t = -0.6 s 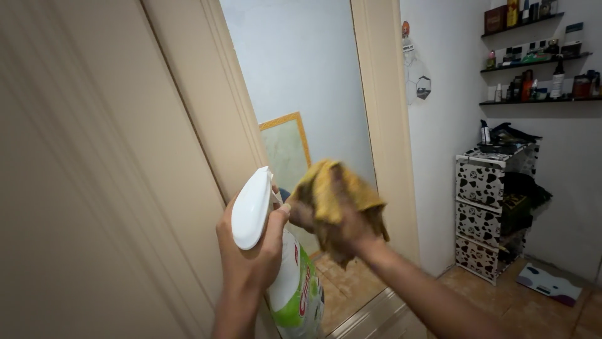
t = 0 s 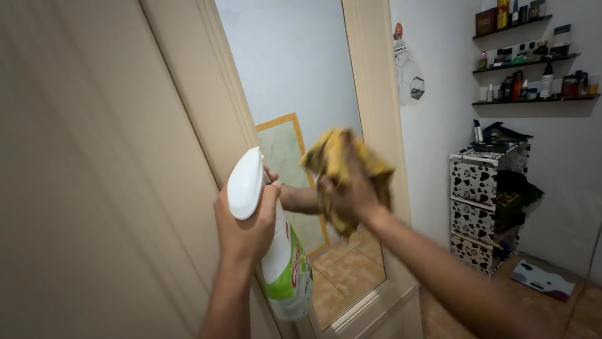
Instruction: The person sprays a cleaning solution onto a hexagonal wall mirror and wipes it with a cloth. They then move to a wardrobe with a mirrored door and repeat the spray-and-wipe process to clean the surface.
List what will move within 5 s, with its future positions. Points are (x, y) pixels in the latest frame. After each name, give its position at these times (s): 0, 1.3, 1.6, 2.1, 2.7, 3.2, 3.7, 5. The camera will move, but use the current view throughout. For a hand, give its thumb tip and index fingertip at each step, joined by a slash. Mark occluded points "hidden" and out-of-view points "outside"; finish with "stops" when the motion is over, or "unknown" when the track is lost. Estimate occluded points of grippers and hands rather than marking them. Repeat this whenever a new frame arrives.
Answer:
white spray bottle with green label: (276, 240) (271, 203) (258, 189) (260, 194) (241, 158) (200, 112) (204, 112) (205, 113)
yellow cleaning cloth: (349, 177) (346, 59) (345, 20) (356, 91) (273, 28) (326, 37) (286, 40) (281, 66)
left hand: (273, 183)/(268, 171) (268, 150)/(265, 142) (257, 123)/(252, 124) (256, 122)/(254, 122) (218, 46)/(226, 49) outside outside outside
right hand: (319, 171)/(345, 127) (317, 46)/outside (308, 0)/outside (325, 77)/(348, 24) (208, 18)/outside outside (228, 30)/outside (226, 64)/outside

